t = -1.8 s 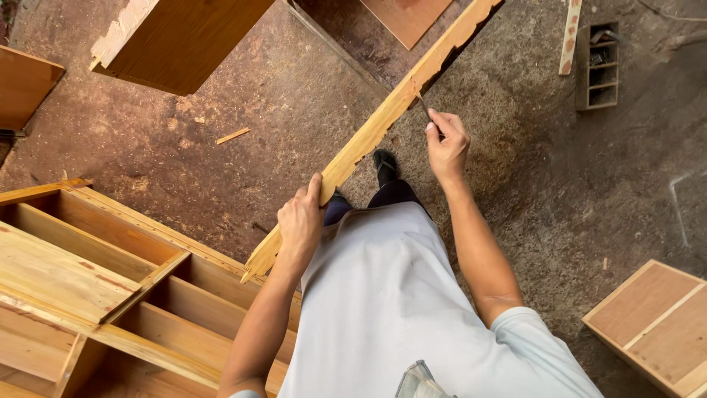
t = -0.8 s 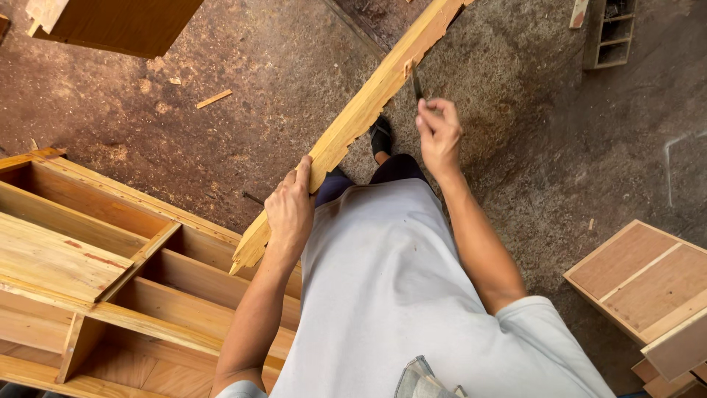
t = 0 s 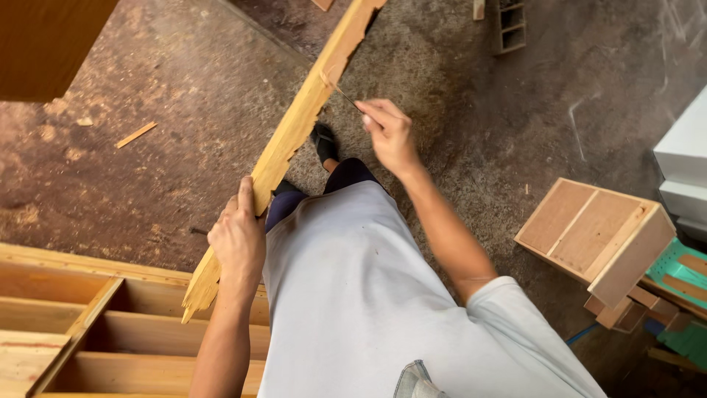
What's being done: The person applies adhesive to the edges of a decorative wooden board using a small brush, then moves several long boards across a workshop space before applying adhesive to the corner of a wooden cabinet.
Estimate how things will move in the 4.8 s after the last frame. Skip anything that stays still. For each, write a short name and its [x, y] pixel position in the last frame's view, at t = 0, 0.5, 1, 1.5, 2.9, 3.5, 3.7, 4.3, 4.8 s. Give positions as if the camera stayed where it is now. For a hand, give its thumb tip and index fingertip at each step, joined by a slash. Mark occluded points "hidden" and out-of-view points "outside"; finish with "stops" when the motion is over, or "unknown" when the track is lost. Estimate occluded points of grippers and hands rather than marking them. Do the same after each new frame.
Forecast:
long scalloped wooden board: [312, 97] [308, 100] [305, 103] [303, 104] [300, 111] stops
small black-handled adhesive applicator: [347, 97] [359, 92] [345, 94] [342, 94] [334, 113] [338, 131] [327, 120] [336, 106] [326, 145]
right hand: [364, 118]/[355, 105] [379, 115]/[372, 100] [369, 113]/[359, 99] [360, 115]/[352, 100] [343, 142]/[339, 134] [358, 145]/[347, 133] [340, 148]/[335, 139] [356, 129]/[348, 114] [346, 156]/[332, 147]

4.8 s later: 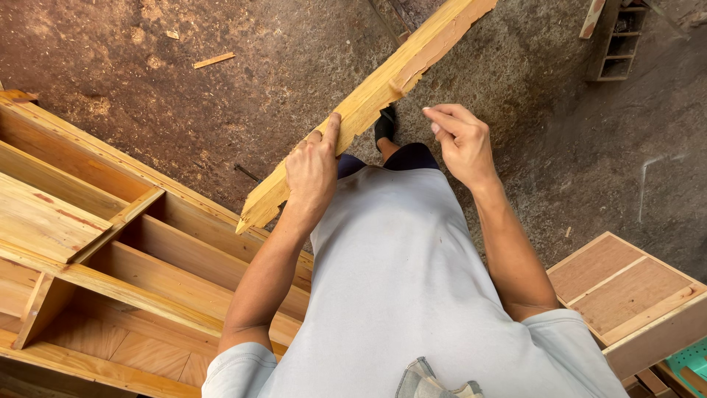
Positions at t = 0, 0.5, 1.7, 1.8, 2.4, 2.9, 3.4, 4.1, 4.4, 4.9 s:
long scalloped wooden board: [403, 67] [402, 68] [400, 70] [400, 70] [398, 73] [394, 74] [391, 77] [376, 81] [378, 88] [377, 78]
small black-handled adhesive applicator: [420, 107] [442, 87] [410, 110] [405, 119] [433, 82] [396, 119] [428, 97] [401, 104] [406, 98] [374, 133]
left hand: [321, 149]/[330, 112] [321, 149]/[330, 111] [322, 148]/[331, 110] [322, 149]/[331, 111] [322, 151]/[333, 111] [322, 152]/[331, 108] [321, 150]/[331, 109] [314, 180]/[298, 141] stops
right hand: [437, 125]/[426, 110] [456, 118]/[451, 102] [426, 133]/[418, 121] [431, 140]/[420, 127] [446, 109]/[442, 92] [416, 138]/[405, 123] [439, 129]/[436, 114] [428, 126]/[418, 112] [424, 115]/[413, 106] [401, 152]/[385, 137]

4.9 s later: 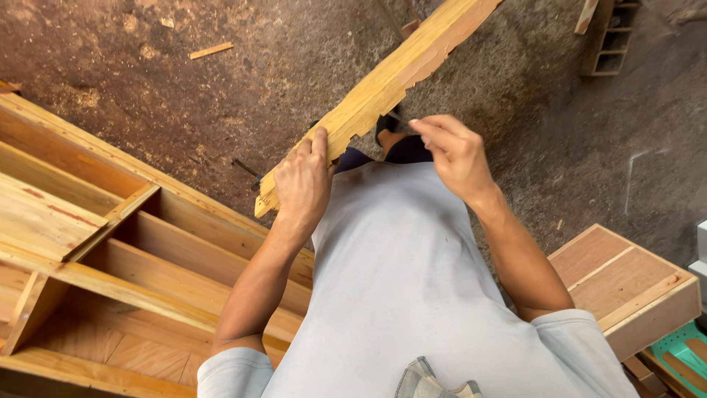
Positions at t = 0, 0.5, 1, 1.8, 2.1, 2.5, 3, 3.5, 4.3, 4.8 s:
long scalloped wooden board: [404, 64] outside [479, 7] [486, 23] [484, 22] [452, 33] [446, 43] [410, 97] [385, 94] [407, 84]
small black-handled adhesive applicator: [402, 119] outside outside outside outside outside [440, 30] [401, 159] [388, 167] [412, 115]
left hand: [334, 165]/[318, 130] [320, 159]/[322, 136] [319, 173]/[317, 156] [325, 181]/[316, 160] [323, 179]/[316, 157] [318, 166]/[318, 155] [309, 204]/[285, 186] [304, 210]/[272, 197] [284, 208]/[273, 187] [288, 209]/[276, 183]
right hand: [429, 139]/[414, 123] outside outside outside outside unknown

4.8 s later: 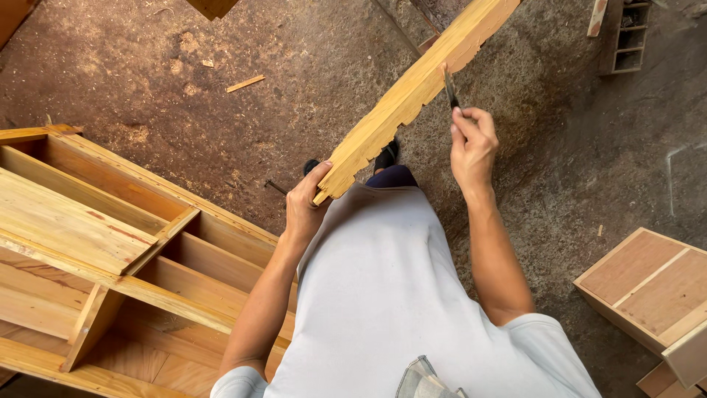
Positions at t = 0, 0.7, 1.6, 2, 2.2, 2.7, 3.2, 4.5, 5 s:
long scalloped wooden board: [447, 55] [442, 65] [439, 68] [438, 72] [438, 70] [434, 75] [436, 73] [433, 73] [429, 75]
small black-handled adhesive applicator: [451, 91] [457, 92] [447, 103] [445, 120] [466, 99] [450, 107] [449, 126] [469, 92] [437, 107]
right hand: [459, 124]/[458, 111] [465, 120]/[462, 107] [470, 123]/[459, 111] [453, 147]/[450, 134] [481, 130]/[477, 115] [468, 134]/[459, 120] [459, 151]/[457, 139] [479, 121]/[477, 106] [459, 133]/[449, 118]

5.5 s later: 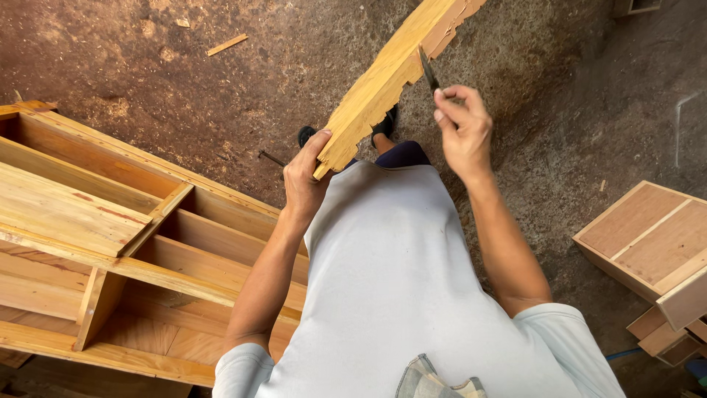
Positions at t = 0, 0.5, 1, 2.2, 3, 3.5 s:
small black-handled adhesive applicator: [430, 74] [439, 73] [448, 77] [476, 29] [412, 99] hidden
right hand: [441, 111]/[437, 95] [463, 101]/[453, 85] [462, 111]/[456, 96] [487, 57]/[479, 43] [437, 125]/[423, 107] [437, 130]/[424, 116]

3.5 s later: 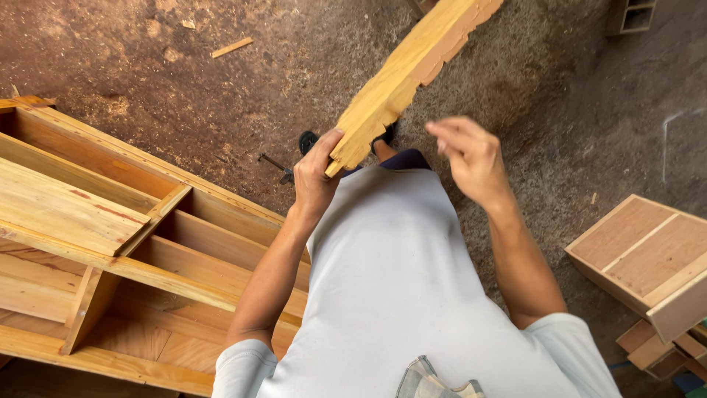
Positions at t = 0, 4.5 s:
long scalloped wooden board: [442, 30] outside
left hand: [348, 159]/[339, 130] [341, 165]/[328, 148]
right hand: [449, 133]/[437, 120] outside

